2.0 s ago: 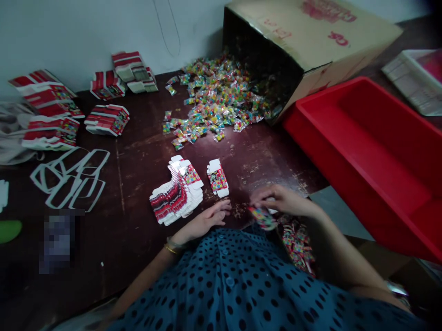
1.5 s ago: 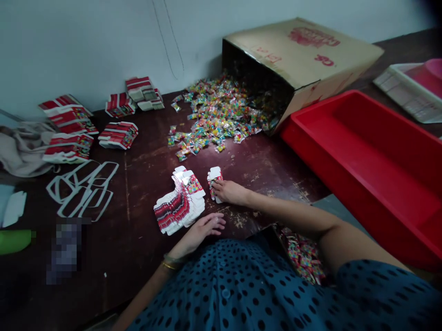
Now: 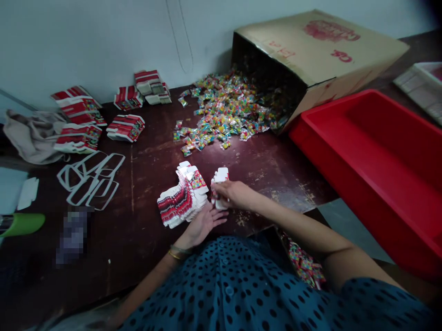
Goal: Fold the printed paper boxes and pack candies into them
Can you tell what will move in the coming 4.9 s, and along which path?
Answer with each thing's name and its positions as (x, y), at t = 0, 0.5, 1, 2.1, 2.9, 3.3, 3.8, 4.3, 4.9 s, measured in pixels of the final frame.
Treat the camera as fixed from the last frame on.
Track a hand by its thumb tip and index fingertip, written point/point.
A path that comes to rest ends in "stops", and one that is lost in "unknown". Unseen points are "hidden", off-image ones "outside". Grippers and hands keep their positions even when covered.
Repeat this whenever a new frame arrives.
small printed candy box: (220, 191) (217, 218) (218, 217) (215, 233) (187, 226) (208, 196) (208, 205) (211, 207) hidden
small clear candy packet: hidden hidden hidden hidden (195, 144) (208, 183) hidden hidden hidden
left hand: (212, 201)/(222, 202) (223, 220)/(226, 213) (231, 218)/(230, 210) (213, 228)/(217, 213) (194, 233)/(197, 220) (216, 203)/(215, 193) (202, 194)/(214, 197) (213, 205)/(218, 195) (213, 210)/(218, 206)
right hand: (221, 203)/(212, 192) (219, 213)/(217, 207) (225, 213)/(223, 212) (215, 224)/(211, 225) (195, 150)/(192, 152) (209, 176)/(208, 177) (214, 194)/(211, 193) (213, 199)/(207, 196) (229, 200)/(221, 189)

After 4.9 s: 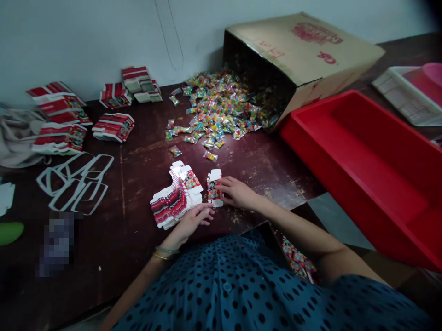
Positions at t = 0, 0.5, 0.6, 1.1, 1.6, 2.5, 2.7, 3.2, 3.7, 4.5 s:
small printed candy box: (215, 188) (215, 188) (216, 188) (203, 205) (218, 225) (213, 226) (213, 232) (214, 233) (205, 235) (211, 210)
small clear candy packet: (211, 156) (211, 156) (211, 156) (211, 156) (211, 156) (211, 156) (211, 156) (211, 156) (208, 154) (210, 198)
left hand: (209, 210)/(213, 206) (212, 212)/(215, 212) (212, 213)/(215, 213) (207, 205)/(215, 199) (229, 230)/(229, 227) (218, 228)/(215, 216) (213, 226)/(217, 215) (211, 225)/(213, 211) (201, 239)/(212, 218) (215, 218)/(216, 202)
right hand: (225, 199)/(216, 189) (217, 190)/(212, 185) (216, 191)/(213, 188) (215, 217)/(207, 213) (218, 224)/(221, 223) (223, 209)/(220, 211) (221, 220)/(216, 217) (209, 222)/(209, 223) (211, 170)/(204, 164) (215, 198)/(215, 199)

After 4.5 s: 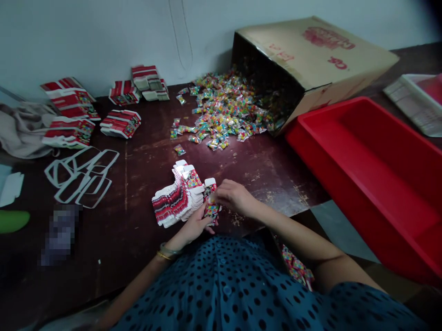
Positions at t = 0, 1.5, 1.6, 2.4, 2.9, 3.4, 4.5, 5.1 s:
small printed candy box: (211, 187) (211, 187) (211, 187) (210, 188) (216, 190) (214, 219) (220, 236) (210, 239)
left hand: (216, 218)/(217, 203) (216, 213)/(219, 200) (215, 212)/(218, 199) (209, 228)/(211, 233) (209, 207)/(217, 208) (226, 227)/(226, 219) (217, 226)/(219, 226) (208, 229)/(212, 207)
right hand: (216, 199)/(217, 199) (215, 205)/(211, 202) (216, 203)/(211, 200) (210, 202)/(205, 191) (221, 202)/(217, 200) (214, 221)/(217, 218) (222, 223)/(223, 222) (209, 226)/(208, 225)

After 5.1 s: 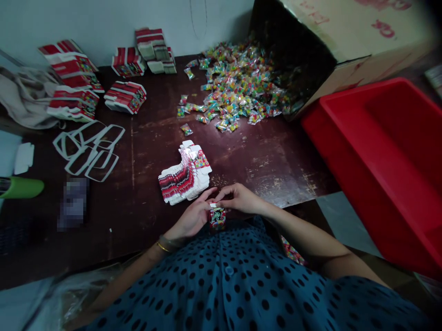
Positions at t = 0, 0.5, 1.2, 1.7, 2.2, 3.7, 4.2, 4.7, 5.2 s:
small printed candy box: (218, 215) (217, 220) (195, 199) (223, 191) (219, 194) hidden hidden hidden hidden
small printed candy box: (200, 161) (200, 161) (200, 161) (200, 161) (200, 161) (200, 161) (197, 177) (216, 199) (221, 201)
small clear candy packet: hidden hidden (244, 172) (233, 197) hidden hidden hidden hidden hidden
left hand: (213, 208)/(218, 188) (218, 218)/(223, 196) (202, 195)/(205, 195) (229, 190)/(229, 189) (221, 190)/(223, 191) (226, 201)/(231, 196) (202, 189)/(210, 181) (228, 207)/(226, 203) (220, 198)/(214, 185)
right hand: (215, 205)/(213, 204) (224, 209)/(215, 212) (241, 184)/(238, 174) (243, 206)/(238, 199) (226, 185)/(218, 181) unknown

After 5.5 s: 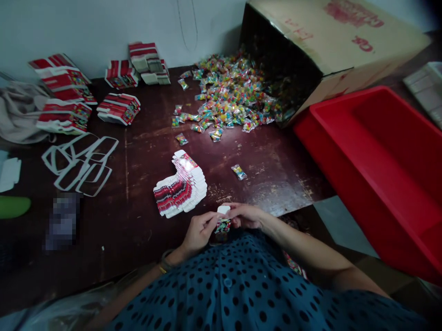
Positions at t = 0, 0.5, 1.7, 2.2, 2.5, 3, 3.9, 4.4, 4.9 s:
small printed candy box: (222, 223) (217, 225) (221, 204) (219, 208) (220, 202) (240, 211) hidden hidden hidden
fanned stack of flat printed boxes: (180, 189) (180, 189) (180, 189) (180, 189) (180, 189) (180, 189) (182, 185) (206, 179) (230, 172)
small clear candy packet: (239, 172) (239, 172) (224, 193) hidden hidden hidden hidden hidden hidden
left hand: (220, 219)/(224, 215) (213, 221)/(212, 199) (225, 216)/(226, 202) (217, 198)/(224, 206) (219, 196)/(222, 193) (232, 203)/(235, 201) (186, 190)/(178, 175) unknown
right hand: (226, 218)/(223, 214) (211, 215)/(209, 215) (227, 196)/(226, 193) (227, 201)/(225, 199) (226, 197)/(219, 194) (250, 200)/(243, 197) (183, 176)/(181, 165) unknown

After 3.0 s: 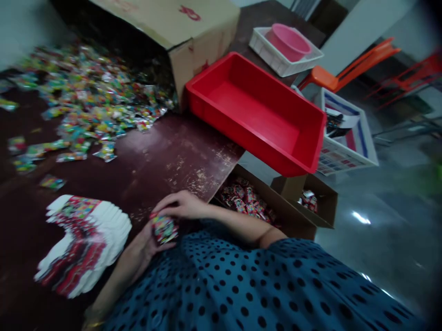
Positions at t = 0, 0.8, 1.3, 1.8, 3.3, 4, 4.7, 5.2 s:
small printed candy box: hidden hidden hidden hidden (149, 203) hidden hidden outside
fanned stack of flat printed boxes: (84, 246) (95, 241) (125, 212) (150, 188) (144, 197) stops
pile of colorful candy packets: (86, 99) (86, 99) (86, 99) (86, 99) (86, 99) (86, 99) (87, 123) (113, 137)
left hand: (153, 226)/(164, 217) (90, 250)/(65, 239) unknown
right hand: (165, 212)/(159, 212) (80, 234)/(68, 222) unknown

